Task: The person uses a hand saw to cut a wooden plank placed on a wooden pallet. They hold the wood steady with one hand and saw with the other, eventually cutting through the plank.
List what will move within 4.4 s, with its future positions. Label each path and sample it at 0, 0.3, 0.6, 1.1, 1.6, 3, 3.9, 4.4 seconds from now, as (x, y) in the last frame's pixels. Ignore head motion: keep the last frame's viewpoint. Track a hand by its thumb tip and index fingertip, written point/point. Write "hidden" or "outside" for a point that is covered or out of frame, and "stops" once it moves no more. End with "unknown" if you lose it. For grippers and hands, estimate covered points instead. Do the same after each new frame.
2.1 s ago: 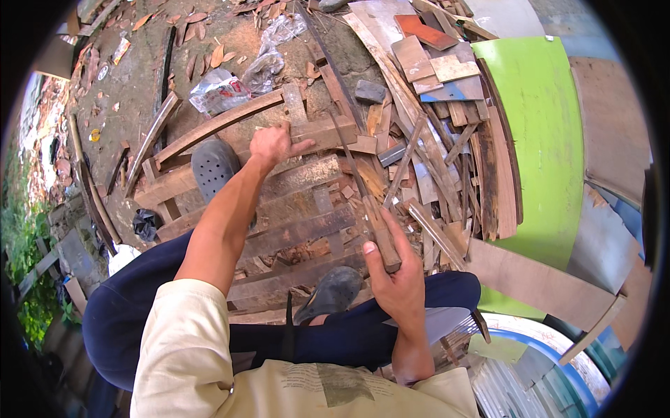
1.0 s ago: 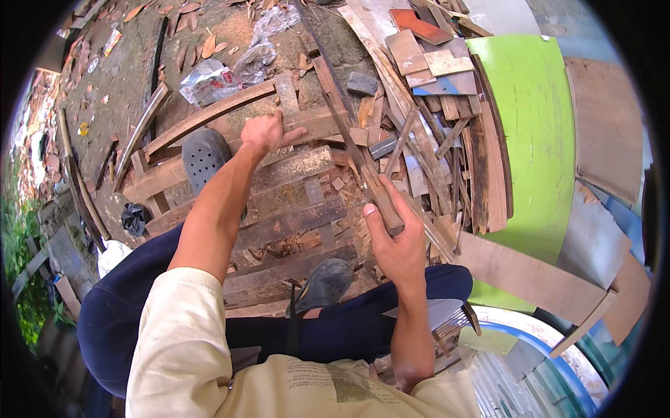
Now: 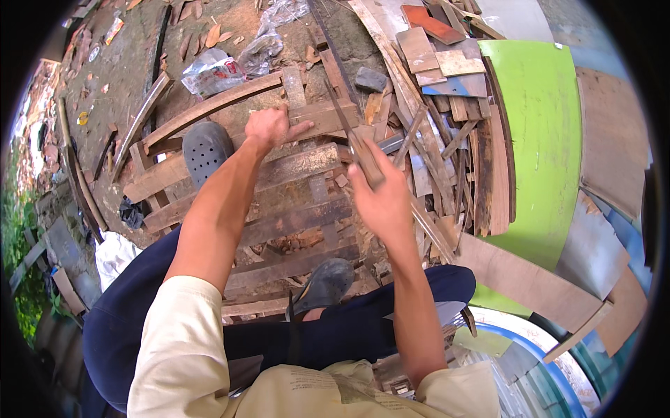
hand saw with wooden handle: (347, 127) (340, 118) (340, 103) (347, 120) (339, 121) (358, 174) (345, 143) (349, 154)
left hand: (312, 126)/(281, 118) (310, 126)/(279, 120) (314, 122)/(282, 118) (309, 112)/(275, 120) (302, 103)/(279, 122) stops
right hand: (353, 166)/(366, 139) (350, 167)/(362, 139) (348, 146)/(358, 118) (360, 175)/(367, 142) (349, 169)/(357, 136) (373, 241)/(380, 199) (363, 206)/(371, 165) (366, 214)/(373, 176)

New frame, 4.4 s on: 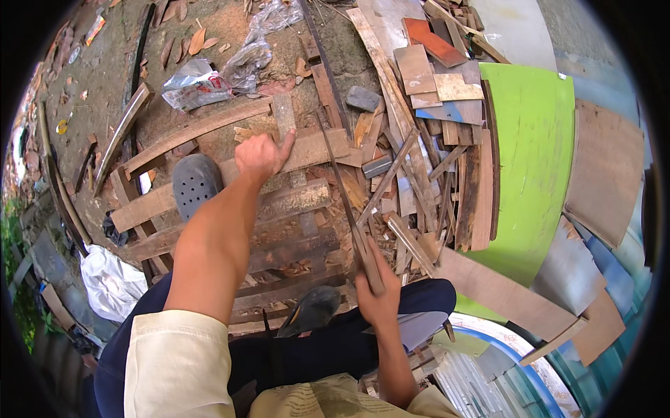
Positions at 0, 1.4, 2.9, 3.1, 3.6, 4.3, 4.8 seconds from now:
hand saw with wooden handle: (347, 204) (332, 141) (326, 117) (323, 111) (338, 161) (335, 123) (335, 135)
right hand: (361, 265)/(369, 229) (337, 197)/(346, 165) (319, 145)/(329, 143) (319, 129)/(329, 146) (343, 208)/(348, 218) (331, 171)/(336, 186) (336, 195)/(344, 211)

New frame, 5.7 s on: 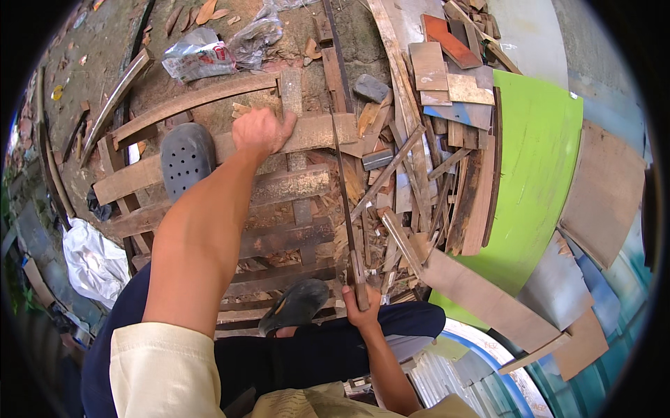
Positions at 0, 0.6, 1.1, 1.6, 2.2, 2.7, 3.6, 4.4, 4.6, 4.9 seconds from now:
hand saw with wooden handle: (345, 204) (348, 198) (350, 206) (349, 209) (352, 215) (339, 128) (457, 182) (413, 180) (384, 200) (372, 209)
light brown wooden plank: (224, 146) (221, 146) (223, 146) (230, 144) (235, 143) (232, 148) (273, 179) (242, 154) (228, 152) (230, 149)
left hand: (289, 113)/(267, 127) (295, 113)/(271, 130) (294, 113)/(268, 127) (292, 111)/(267, 126) (293, 111)/(268, 125) (291, 108)/(266, 121) (373, 203)/(375, 169) (296, 129)/(259, 99) (292, 129)/(249, 101) (298, 133)/(252, 102)
right hand: (342, 276)/(347, 286) (344, 269)/(347, 275) (344, 282)/(351, 293) (343, 279)/(349, 288) (349, 287)/(354, 298) (334, 184)/(337, 190) (437, 224)/(429, 220) (403, 246)/(402, 233) (388, 254)/(389, 239) (370, 270)/(386, 244)

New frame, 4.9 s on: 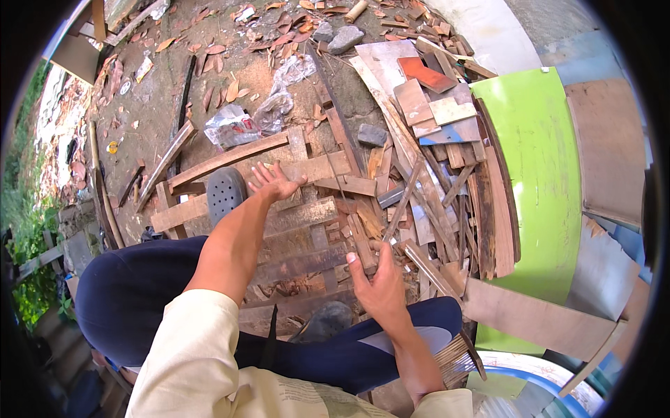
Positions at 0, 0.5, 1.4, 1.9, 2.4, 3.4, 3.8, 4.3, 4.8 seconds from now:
hand saw with wooden handle: (347, 207) (324, 139) (339, 204) (342, 224) (347, 236) (349, 236) (337, 193) (334, 181) (329, 158)
right hand: (352, 256)/(368, 237) (334, 175)/(337, 158) (350, 250)/(347, 222) (352, 280)/(351, 251) (356, 293)/(355, 267) (361, 301)/(360, 277) (351, 249)/(349, 225) (348, 236)/(347, 211) (340, 204)/(340, 179)

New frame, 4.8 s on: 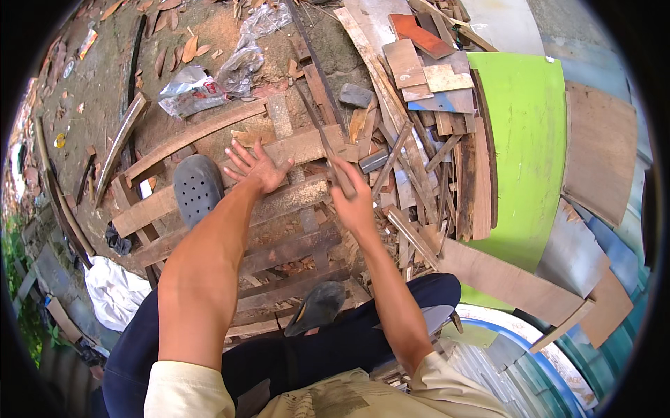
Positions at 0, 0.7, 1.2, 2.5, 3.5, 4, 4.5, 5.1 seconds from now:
hand saw with wooden handle: (321, 134) (348, 224) (344, 212) (325, 140) (387, 187) (424, 205) (402, 221) (346, 165)
light brown wooden plank: (228, 173) (226, 176) hidden (231, 172) (219, 166) (237, 172) (231, 157) (223, 160)
right hand: (337, 188)/(335, 159) (367, 302)/(365, 279) (362, 283)/(360, 257) (338, 193)/(333, 163) (386, 239)/(393, 199) (399, 257)/(420, 219) (382, 271)/(401, 231) (336, 197)/(346, 169)

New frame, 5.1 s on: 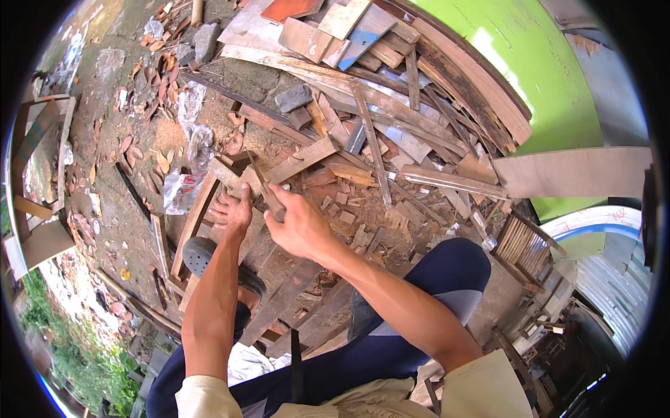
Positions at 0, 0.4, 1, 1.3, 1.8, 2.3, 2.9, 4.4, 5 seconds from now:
hand saw with wooden handle: (264, 185) (268, 184) (304, 187) (329, 210) (292, 259) (278, 261) (180, 251) hidden hidden
light brown wooden plank: (219, 228) (219, 230) (216, 244) (213, 248) (213, 248) (213, 248) (210, 260) (211, 257) (209, 252)
right hand: (268, 219)/(274, 186) (274, 221)/(278, 192) (321, 235)/(333, 190) (346, 258)/(359, 212) (321, 302)/(331, 255) (302, 295)/(305, 255) (211, 270)/(194, 255) (266, 147)/(276, 133) (260, 149)/(271, 134)

